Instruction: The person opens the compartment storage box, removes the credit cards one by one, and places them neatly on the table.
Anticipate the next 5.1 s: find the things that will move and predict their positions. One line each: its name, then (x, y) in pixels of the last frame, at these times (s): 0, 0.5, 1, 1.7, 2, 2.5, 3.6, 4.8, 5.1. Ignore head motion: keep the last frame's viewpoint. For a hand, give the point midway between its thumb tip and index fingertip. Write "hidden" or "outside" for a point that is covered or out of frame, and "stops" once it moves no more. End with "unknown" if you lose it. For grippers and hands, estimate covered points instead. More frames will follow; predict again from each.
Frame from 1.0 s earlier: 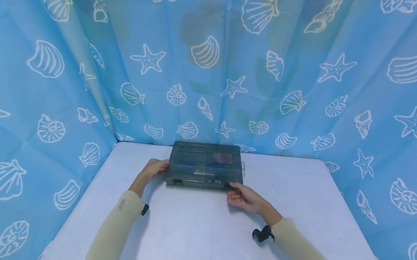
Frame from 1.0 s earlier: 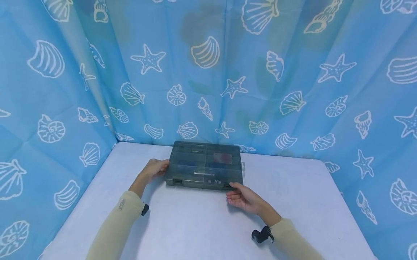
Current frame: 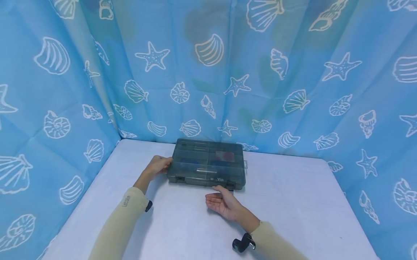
translucent gray compartment storage box: (207, 165) (208, 165) (208, 164) (206, 162) (206, 162) (207, 165) (208, 160) (210, 155) (210, 155)
left hand: (174, 159) (175, 159) (175, 159) (175, 159) (175, 159) (176, 159) (173, 130) (172, 145) (174, 155)
right hand: (213, 188) (185, 179) (182, 179) (205, 167) (243, 155) (252, 164) (256, 138) (244, 137) (236, 142)

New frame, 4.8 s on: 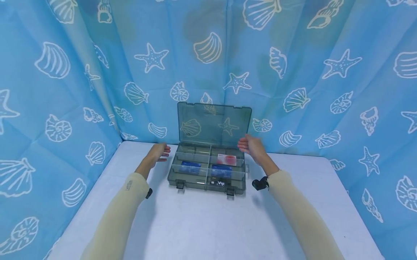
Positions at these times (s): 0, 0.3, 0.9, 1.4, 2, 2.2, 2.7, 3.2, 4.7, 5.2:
white and red card: (227, 160) (227, 160) (227, 160) (220, 158) (220, 157) (219, 156) (218, 155) (224, 148) (255, 164) (256, 163)
left hand: (173, 146) (175, 156) (175, 158) stops
right hand: (245, 136) (236, 142) (232, 144) (233, 145) (233, 147) (231, 150) (228, 150) (236, 144) (266, 159) (267, 160)

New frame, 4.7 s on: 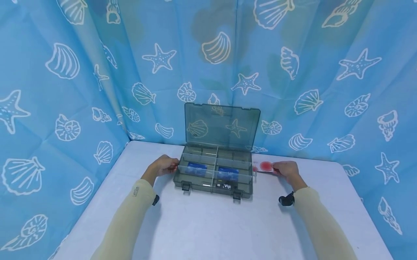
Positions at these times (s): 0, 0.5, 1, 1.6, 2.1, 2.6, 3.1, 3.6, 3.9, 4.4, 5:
right hand: (275, 162) (275, 163) (272, 166) (271, 166) (269, 165) (267, 167) (267, 167) (268, 167) (271, 161) (241, 162) (237, 163)

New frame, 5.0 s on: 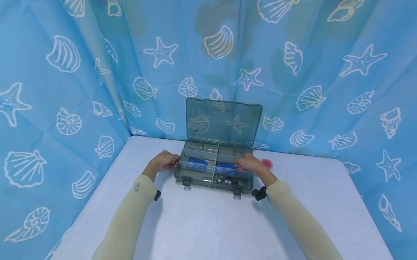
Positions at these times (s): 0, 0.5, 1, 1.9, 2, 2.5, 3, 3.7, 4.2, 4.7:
blue VIP card: (226, 169) (225, 166) (227, 160) (272, 168) (270, 171) (263, 177) stops
right hand: (238, 159) (235, 160) (238, 155) (283, 165) (281, 167) (273, 174) (273, 175) (271, 176) (271, 174) (246, 168)

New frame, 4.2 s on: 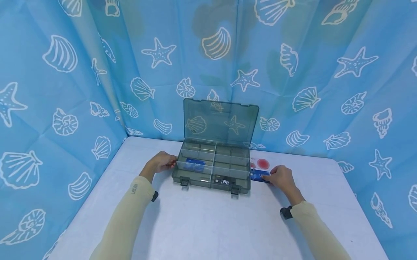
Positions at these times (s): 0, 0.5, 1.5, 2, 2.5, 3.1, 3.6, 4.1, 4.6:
black VIP card: (224, 181) (224, 181) (221, 180) (221, 180) (221, 178) (224, 175) (244, 171) (272, 184) (260, 189)
right hand: (268, 174) (243, 168) (233, 176) (233, 174) (232, 173) (236, 171) (258, 168) (283, 181) (272, 184)

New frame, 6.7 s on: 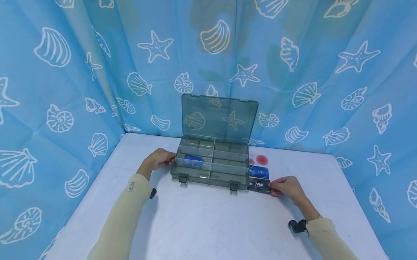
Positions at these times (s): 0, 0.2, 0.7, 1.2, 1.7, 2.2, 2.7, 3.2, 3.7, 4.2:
blue VIP card: (194, 162) (194, 162) (194, 162) (194, 162) (194, 162) (194, 162) (194, 162) (194, 162) (189, 160) (187, 156)
right hand: (272, 182) (273, 182) (261, 182) (262, 184) (262, 184) (257, 170) (211, 148) (201, 148) (199, 148) (197, 153)

